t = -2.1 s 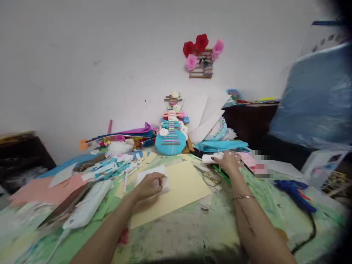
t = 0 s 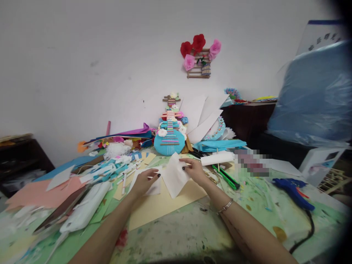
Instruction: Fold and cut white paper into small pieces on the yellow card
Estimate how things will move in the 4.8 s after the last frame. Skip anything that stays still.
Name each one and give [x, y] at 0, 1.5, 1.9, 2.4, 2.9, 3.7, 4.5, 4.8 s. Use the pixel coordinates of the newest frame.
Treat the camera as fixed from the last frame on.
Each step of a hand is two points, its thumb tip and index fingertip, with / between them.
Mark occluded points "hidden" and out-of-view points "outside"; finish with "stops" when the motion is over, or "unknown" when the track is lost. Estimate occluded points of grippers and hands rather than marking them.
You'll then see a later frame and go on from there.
white paper sheet: [174, 175] [165, 179] [165, 180] [164, 181] [165, 181] [166, 180] [164, 181] [170, 179]
white paper sheet: [151, 185] [143, 182] stops
left hand: [160, 175]/[159, 172] [152, 176]/[154, 169] [152, 177]/[154, 168] [153, 175]/[154, 170] [153, 177]/[155, 171] [152, 177]/[155, 174] [152, 178]/[155, 176] [155, 180]/[158, 177]
right hand: [185, 168]/[179, 161] [184, 178]/[176, 174] [185, 177]/[177, 174] [184, 178]/[177, 176] [185, 178]/[177, 177] [185, 178]/[178, 177] [182, 184]/[175, 182] [188, 178]/[182, 180]

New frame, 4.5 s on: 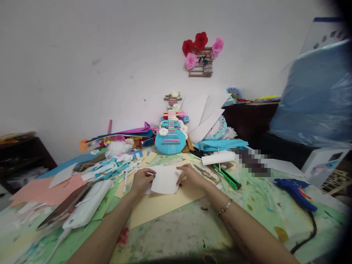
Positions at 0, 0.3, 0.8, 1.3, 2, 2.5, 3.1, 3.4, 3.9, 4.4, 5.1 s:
white paper sheet: [166, 180] [171, 178] [175, 175] [175, 174] [175, 174] [176, 174] [175, 172] [175, 175] stops
left hand: [154, 177]/[156, 175] [156, 179]/[159, 176] [169, 190]/[170, 191] [167, 185]/[166, 189] [164, 184]/[159, 187] [164, 184]/[165, 184] [172, 189]/[178, 184] [169, 193]/[172, 190] [167, 196]/[171, 188] [171, 199]/[174, 186] [171, 200]/[170, 193]
right hand: [183, 183]/[176, 181] [190, 177]/[183, 179] [192, 177]/[188, 179] [192, 176]/[190, 177] [191, 179]/[192, 179] [191, 179]/[192, 178] [193, 177]/[190, 175] [186, 185]/[184, 187] [190, 191]/[184, 185] [186, 193]/[176, 183] [193, 190]/[189, 183]

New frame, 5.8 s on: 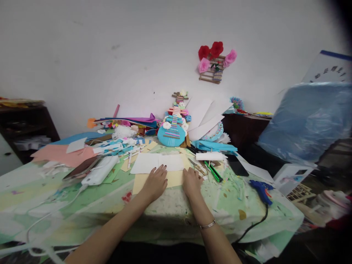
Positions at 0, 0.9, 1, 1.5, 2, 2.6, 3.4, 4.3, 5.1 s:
left hand: [165, 179]/[168, 172] [166, 180]/[167, 172] [166, 180]/[166, 172] [160, 178]/[160, 170] [159, 176]/[161, 166] [165, 179]/[167, 171] [173, 182]/[171, 171] [167, 177]/[163, 173] [169, 175]/[162, 177]
right hand: [187, 176]/[184, 172] [176, 179]/[172, 172] [176, 179]/[173, 171] [178, 176]/[177, 167] [182, 169]/[179, 162] [185, 169]/[181, 164] [178, 168]/[179, 163] [187, 169]/[183, 164] [186, 168]/[184, 166]

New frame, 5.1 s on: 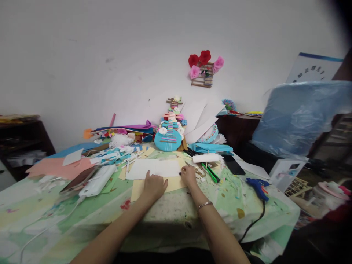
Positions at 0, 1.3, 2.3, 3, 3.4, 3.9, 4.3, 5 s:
white paper sheet: [168, 168] [157, 154] [153, 156] [161, 156] [163, 157] stops
gold scissors: [199, 172] [185, 158] [173, 172] [176, 169] stops
left hand: [167, 179]/[160, 182] [156, 153]/[155, 153] [159, 153]/[154, 154] [165, 157]/[161, 157] stops
right hand: [184, 172]/[182, 170] [181, 156]/[181, 155] [175, 164]/[166, 175] [176, 164]/[168, 170] [175, 163]/[170, 168] [174, 164]/[170, 168] stops

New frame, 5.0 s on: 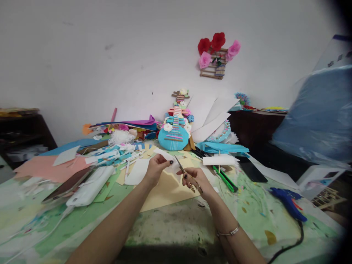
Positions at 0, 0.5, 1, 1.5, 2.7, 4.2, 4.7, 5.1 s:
white paper sheet: [169, 162] [166, 160] [163, 168] [163, 174] [165, 179] stops
gold scissors: [186, 177] [187, 177] [187, 180] [187, 182] [184, 183] [181, 184] stops
left hand: [172, 162]/[165, 163] [154, 149]/[152, 148] [157, 159]/[158, 158] [158, 159]/[158, 159] [167, 172]/[164, 169] [164, 171]/[161, 166] stops
right hand: [182, 173]/[177, 176] [185, 174]/[177, 176] [188, 179]/[180, 180] [194, 179]/[180, 176] [188, 183]/[175, 177] [180, 186]/[175, 183] [184, 185]/[176, 179] [181, 183]/[177, 178]

